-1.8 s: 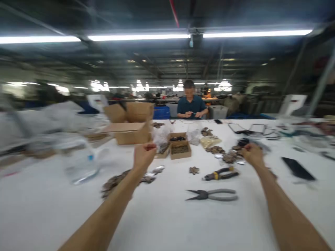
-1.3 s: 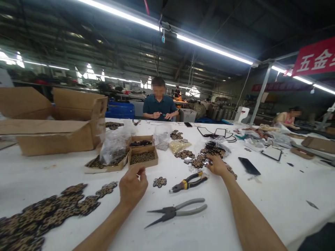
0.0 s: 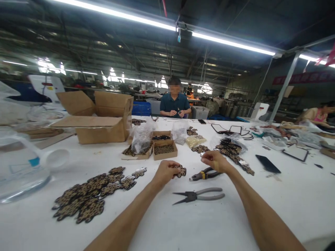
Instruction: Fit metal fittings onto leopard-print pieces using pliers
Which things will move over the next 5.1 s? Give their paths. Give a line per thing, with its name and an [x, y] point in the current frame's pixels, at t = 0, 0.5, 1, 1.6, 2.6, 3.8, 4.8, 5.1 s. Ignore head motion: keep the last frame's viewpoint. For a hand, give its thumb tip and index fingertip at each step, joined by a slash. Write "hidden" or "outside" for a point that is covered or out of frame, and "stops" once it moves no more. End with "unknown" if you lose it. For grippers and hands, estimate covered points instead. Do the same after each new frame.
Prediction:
grey-handled long-nose pliers: [193, 197] [192, 198] [197, 177] [209, 163] hidden [201, 163] [200, 165] [199, 165]
leopard-print flower-shaped piece: [180, 172] [174, 193] stops
left hand: [182, 171]/[183, 170] [176, 174]/[176, 176] [173, 167]/[174, 169] [191, 185]/[195, 179] [183, 178]/[189, 176] [191, 173]/[191, 174] [188, 172]/[187, 175] [187, 171]/[186, 174]
right hand: [200, 167]/[202, 169] [206, 209]/[200, 196] [204, 181]/[198, 177] [215, 171]/[211, 165] [227, 170]/[226, 166] [192, 169]/[197, 169] [190, 170]/[194, 170] [188, 172]/[193, 170]

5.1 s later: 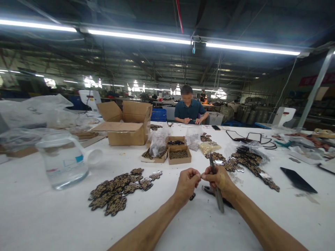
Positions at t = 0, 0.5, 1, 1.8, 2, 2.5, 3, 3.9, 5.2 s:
grey-handled long-nose pliers: [214, 170] [213, 169] [214, 169] [209, 174] [212, 169] [204, 166] [197, 171] [193, 179] [195, 180]
small metal ring fitting: [201, 176] [201, 175] [201, 175] [191, 169] [185, 166] [186, 166] [180, 161] [185, 161] [186, 163]
left hand: [202, 175]/[200, 178] [202, 175]/[202, 178] [201, 176]/[201, 178] [192, 170]/[191, 171] [186, 167]/[186, 169] [185, 165]/[185, 168] [181, 162]/[180, 163] [185, 162]/[185, 163] [185, 165]/[187, 167]
right hand: [203, 177]/[207, 175] [203, 174]/[208, 174] [203, 174]/[207, 174] [201, 177]/[204, 177] [202, 173]/[203, 172] [195, 179]/[196, 182] [200, 196]/[193, 182] [203, 208]/[190, 193] [208, 207]/[194, 191]

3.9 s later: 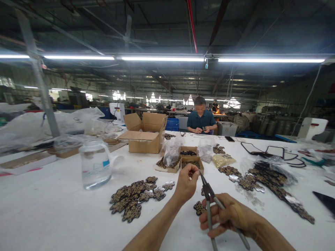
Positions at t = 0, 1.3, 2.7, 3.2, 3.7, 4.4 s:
left hand: [200, 172]/[200, 174] [201, 175]/[202, 177] [199, 175]/[201, 174] [198, 174]/[198, 172] [199, 175]/[200, 173] [198, 178]/[199, 173]
right hand: [220, 224]/[205, 205] [225, 223]/[209, 204] [220, 214]/[209, 197] [222, 216]/[209, 196] [220, 218]/[208, 196] [227, 211]/[211, 187]

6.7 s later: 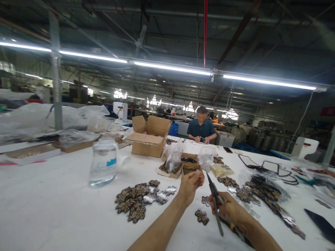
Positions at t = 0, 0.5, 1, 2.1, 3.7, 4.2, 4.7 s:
grey-handled long-nose pliers: [214, 190] [208, 180] [208, 183] [208, 183] [208, 181] [208, 177] [207, 173]
left hand: [200, 171]/[203, 175] [210, 205]/[205, 190] [202, 200]/[196, 189] [204, 201]/[198, 190] [202, 200]/[197, 191] [205, 200]/[200, 186] [202, 198]/[207, 188]
right hand: [221, 212]/[211, 200] [200, 174]/[198, 175] [196, 179]/[199, 183] [194, 179]/[197, 180] [195, 177]/[196, 180] [205, 170]/[202, 180] [209, 173]/[208, 176]

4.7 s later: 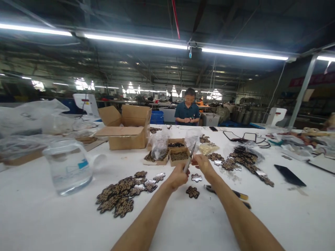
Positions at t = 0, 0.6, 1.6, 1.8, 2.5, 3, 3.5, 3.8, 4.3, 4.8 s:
grey-handled long-nose pliers: [189, 158] [191, 158] [195, 161] [193, 160] [190, 155] [191, 157] [193, 160] [195, 162] stops
leopard-print flower-shaped piece: [196, 178] [196, 178] [196, 175] [196, 174] [206, 161] [215, 156] [216, 151] [215, 151] [214, 152] [216, 155]
left hand: [186, 181]/[191, 171] [178, 188]/[193, 178] [183, 191]/[197, 179] [184, 195]/[198, 180] [180, 187]/[192, 172] [180, 186]/[191, 174] [180, 187]/[190, 176] [182, 189]/[192, 179] [184, 189]/[191, 179] [179, 181]/[189, 165]
right hand: [192, 157]/[191, 160] [197, 181]/[198, 175] [197, 180]/[197, 174] [198, 180]/[198, 172] [205, 165]/[205, 164] [213, 156]/[213, 152] [216, 151]/[217, 151] [214, 152]/[215, 152] stops

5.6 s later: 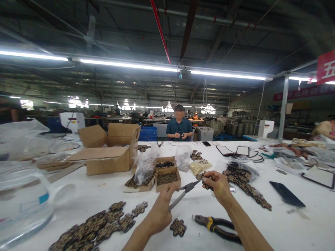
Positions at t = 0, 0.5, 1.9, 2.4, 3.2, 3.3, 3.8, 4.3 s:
grey-handled long-nose pliers: [189, 188] [183, 192] [169, 206] [169, 203] [169, 206] stops
leopard-print flower-shaped piece: [208, 183] [209, 183] [185, 207] [181, 214] [180, 214] [180, 214] [180, 212] [177, 217]
left hand: [165, 215]/[181, 192] [161, 203]/[167, 207] [183, 202]/[180, 207] [184, 201]/[182, 204] [184, 204]/[184, 204] [185, 205]/[184, 205] [183, 206]/[184, 204] [182, 212]/[184, 208]
right hand: [205, 179]/[206, 176] [207, 179]/[208, 176] [182, 209]/[182, 210] [184, 202]/[184, 206] [186, 204]/[189, 209] [186, 206]/[189, 210] [186, 204]/[189, 209] [187, 209]/[188, 212]

